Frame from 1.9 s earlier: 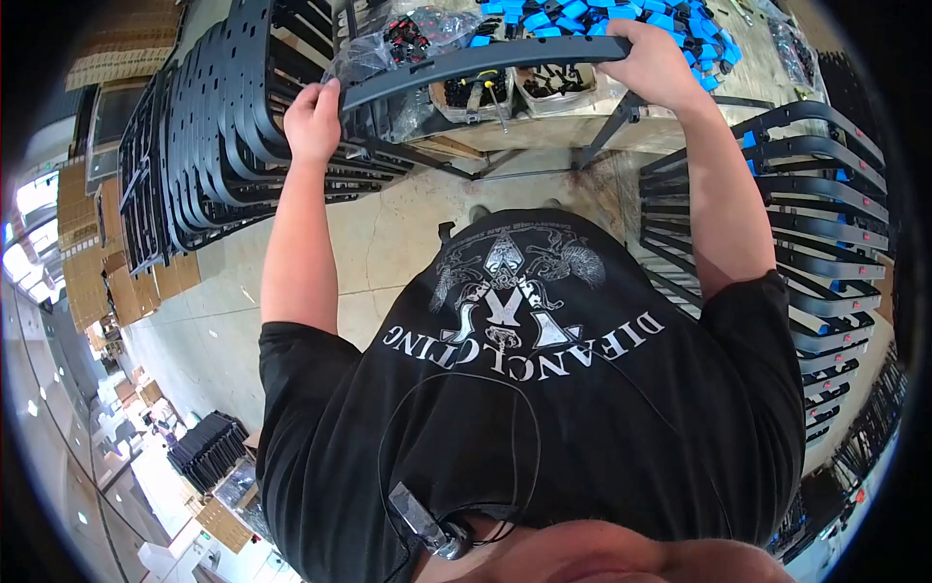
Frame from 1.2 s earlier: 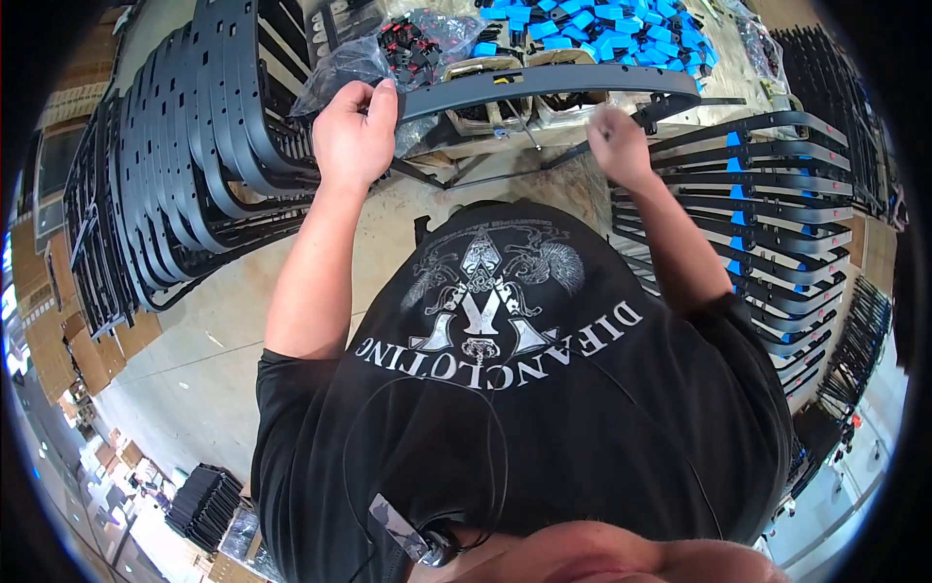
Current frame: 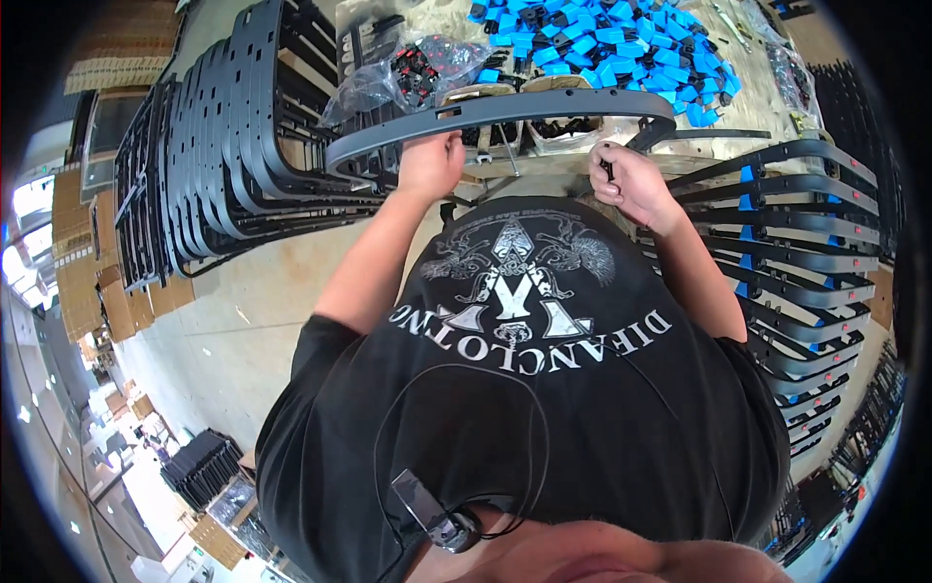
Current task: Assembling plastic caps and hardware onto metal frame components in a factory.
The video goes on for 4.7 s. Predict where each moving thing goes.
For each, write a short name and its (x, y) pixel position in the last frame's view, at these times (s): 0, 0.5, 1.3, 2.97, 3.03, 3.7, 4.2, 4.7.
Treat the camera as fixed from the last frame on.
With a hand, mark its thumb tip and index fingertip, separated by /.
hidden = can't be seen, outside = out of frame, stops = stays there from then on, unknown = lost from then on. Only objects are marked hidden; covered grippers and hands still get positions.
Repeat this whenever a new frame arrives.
black U-shaped metal frame: (485, 109) (485, 109) (485, 109) (509, 113) (509, 114) (504, 112) (503, 114) (469, 104)
blue and black plastic cap: hidden hidden hidden hidden hidden hidden (688, 82) (600, 183)
handful of black bolts: (606, 168) (635, 244) (628, 241) hidden hidden hidden hidden (638, 189)
left hand: (458, 143)/(457, 139) (483, 135)/(485, 128) (484, 121)/(482, 112) (467, 71)/(456, 75) (467, 71)/(456, 76) (462, 70)/(452, 74) (456, 76)/(451, 70) (622, 228)/(635, 169)
right hand: (607, 153)/(600, 161) (637, 228)/(632, 234) (632, 220)/(627, 229) (673, 54)/(671, 63) (671, 53)/(672, 65) (672, 51)/(673, 67) (697, 76)/(691, 84) (606, 194)/(608, 171)

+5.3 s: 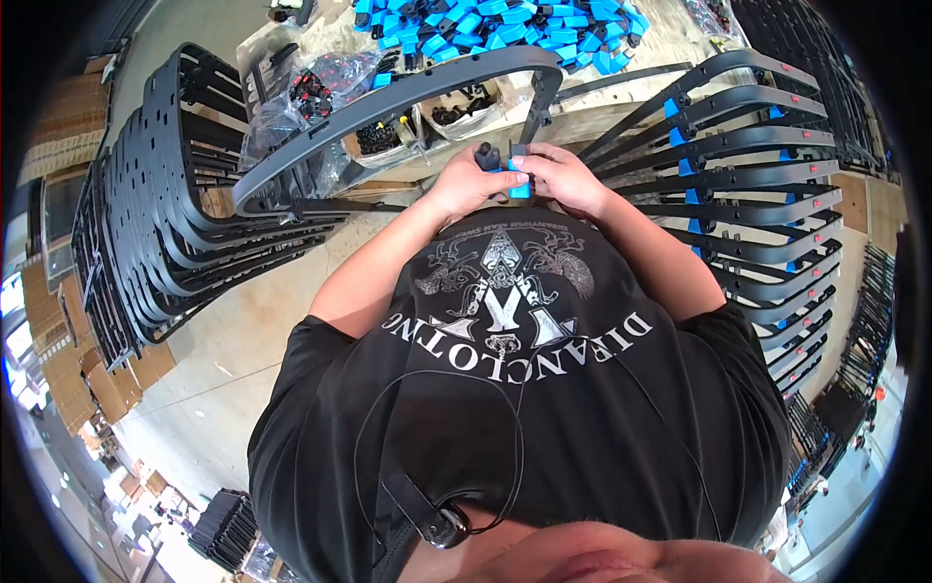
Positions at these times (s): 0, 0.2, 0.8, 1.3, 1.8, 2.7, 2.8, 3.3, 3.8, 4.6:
blue and black plastic cap: (517, 179) (545, 156) (550, 152) (545, 159) (556, 143) (550, 136) (549, 135) (545, 124) stops
blue and black plastic cap: (492, 195) (517, 190) (520, 190) (517, 192) (525, 182) (524, 175) (524, 174) hidden hidden hidden
handful of black bolts: (554, 151) (559, 152) (569, 153) (570, 155) (571, 140) (561, 133) (563, 135) (568, 146) (556, 147) (560, 149)
left hand: (522, 174)/(510, 160) (537, 160)/(532, 170) (538, 159)/(536, 154) (532, 163)/(532, 158) (547, 154)/(545, 153) (547, 148)/(539, 141) (545, 148)/(536, 142) (518, 141)/(514, 150) (555, 169)/(548, 156) (543, 147)/(533, 140)
right hand: (517, 159)/(519, 163) (536, 143)/(528, 141) (573, 146)/(548, 138) (577, 149)/(560, 143) (564, 117)/(558, 122) (545, 112)/(546, 119) (545, 113)/(549, 124) (568, 107)/(553, 137) (565, 106)/(533, 135) (553, 132)/(545, 135)

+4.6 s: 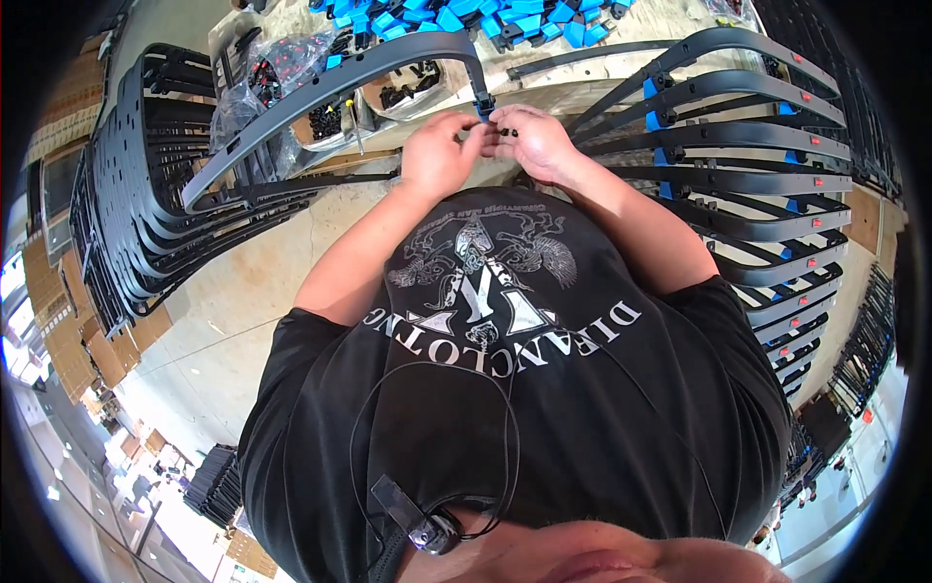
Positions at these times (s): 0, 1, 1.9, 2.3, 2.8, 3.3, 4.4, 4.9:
handful of black bolts: (507, 133) hidden hidden hidden hidden hidden (500, 144) (336, 214)
left hand: (482, 132)/(474, 125) (470, 95)/(472, 119) (474, 109)/(475, 106) (470, 106)/(471, 103) (461, 100)/(461, 104) (472, 98)/(478, 116) (478, 149)/(462, 132) (304, 201)/(310, 199)
right hand: (500, 114)/(492, 118) (490, 108)/(502, 103) (489, 108)/(504, 105) (487, 106)/(502, 105) (489, 107)/(503, 105) (489, 107)/(503, 104) (487, 114)/(480, 142) (313, 195)/(316, 207)

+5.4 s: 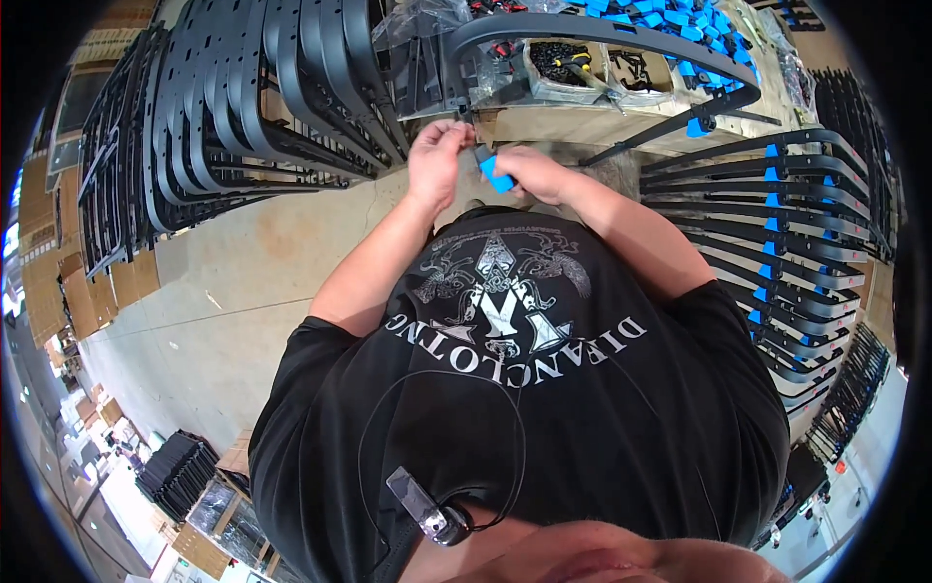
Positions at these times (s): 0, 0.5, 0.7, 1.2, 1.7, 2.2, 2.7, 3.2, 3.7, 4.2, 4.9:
blue and black plastic cap: (495, 171) (471, 137) (469, 135) (471, 122) stops
left hand: (459, 127)/(464, 128) (442, 109)/(448, 115) (441, 101)/(447, 111) (457, 116)/(450, 113) (479, 136)/(478, 125) (456, 119)/(449, 118) (459, 110)/(450, 120) stops
right hand: (491, 173)/(490, 183) (470, 134)/(463, 134) (469, 135)/(466, 132) (484, 122)/(480, 127) (495, 115)/(476, 122) (481, 116)/(477, 113) (478, 114)/(474, 105) (470, 102)/(477, 120) (475, 97)/(474, 108) (474, 98)/(474, 108) (595, 79)/(598, 70)

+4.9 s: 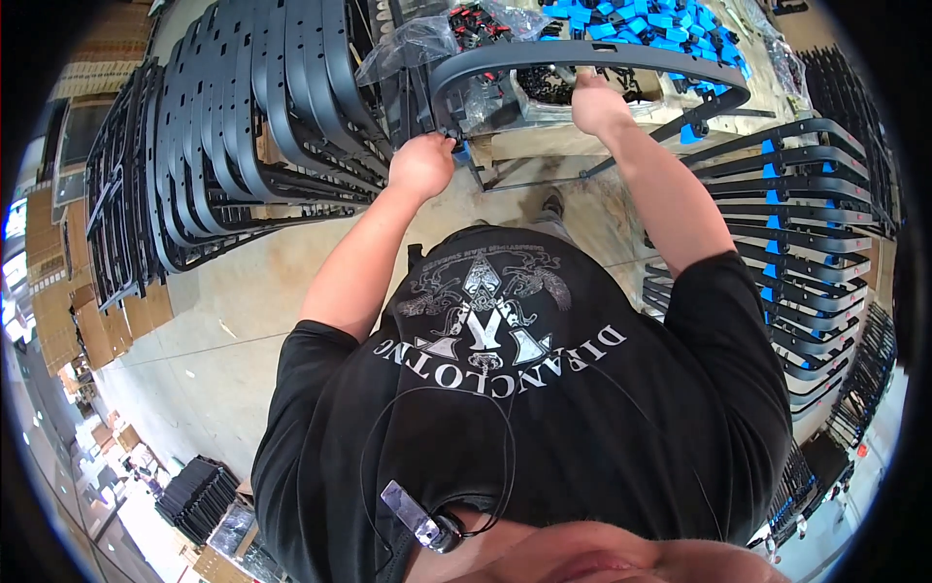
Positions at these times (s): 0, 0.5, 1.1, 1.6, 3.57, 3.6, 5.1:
yellow and black T-handle hex key: (571, 73) (476, 144) (412, 154) stops
silver ratchet wrench: (587, 77) (525, 166) (534, 179) (540, 186) (475, 165) (474, 186) (467, 194)
left hand: (450, 142)/(442, 150) (475, 147)/(480, 129) (415, 138)/(412, 139) (419, 142)/(417, 143) (439, 136)/(432, 145) stops
right hand: (583, 94)/(585, 84) (531, 190)/(524, 177) (520, 190)/(522, 186) (528, 199)/(534, 196) (469, 159)/(476, 157) (471, 155)/(479, 152) (454, 174)/(456, 186)

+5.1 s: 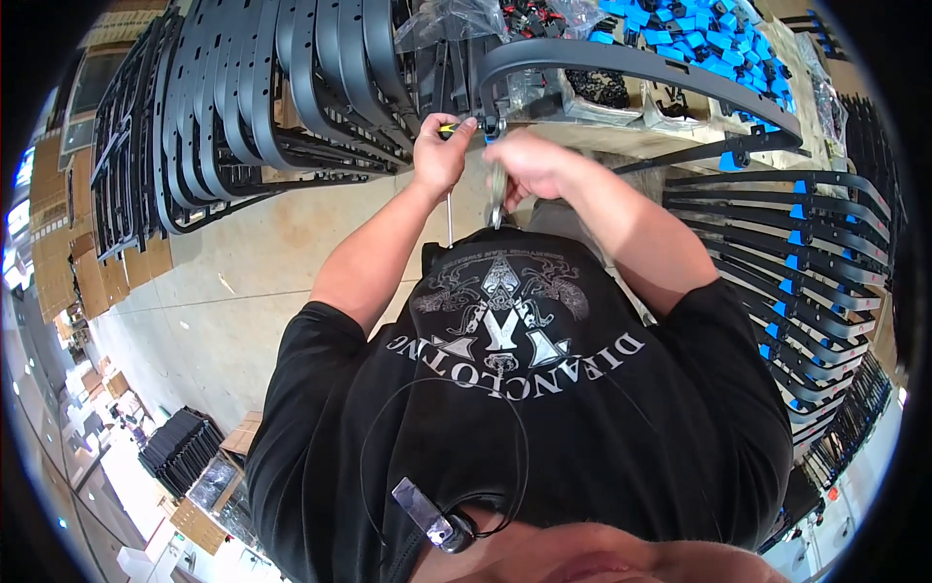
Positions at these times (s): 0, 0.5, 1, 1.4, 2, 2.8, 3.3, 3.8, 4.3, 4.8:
yellow and black T-handle hex key: (447, 134) (451, 130) (447, 130) (451, 128) (446, 137) (422, 139) (659, 162) (745, 187) (754, 167) (743, 155)
silver ratchet wrench: (497, 184) (509, 150) (505, 180) (510, 172) (507, 167) (629, 193) (679, 191) (711, 174) (702, 180) (715, 180)
left hand: (471, 123)/(461, 128) (475, 122)/(465, 129) (469, 120)/(460, 125) (473, 114)/(465, 121) (479, 164)/(462, 164) (458, 132)/(451, 140) (658, 180)/(651, 167) (719, 182)/(707, 179) (723, 163)/(713, 158) (731, 166)/(723, 159)
right hand: (486, 161)/(486, 173) (508, 149)/(519, 145) (491, 169)/(499, 178) (489, 169)/(501, 172) (488, 180)/(508, 172) (618, 186)/(617, 183) (678, 186)/(663, 165) (745, 185)/(726, 175) (754, 163)/(748, 160) (755, 146)/(739, 148)

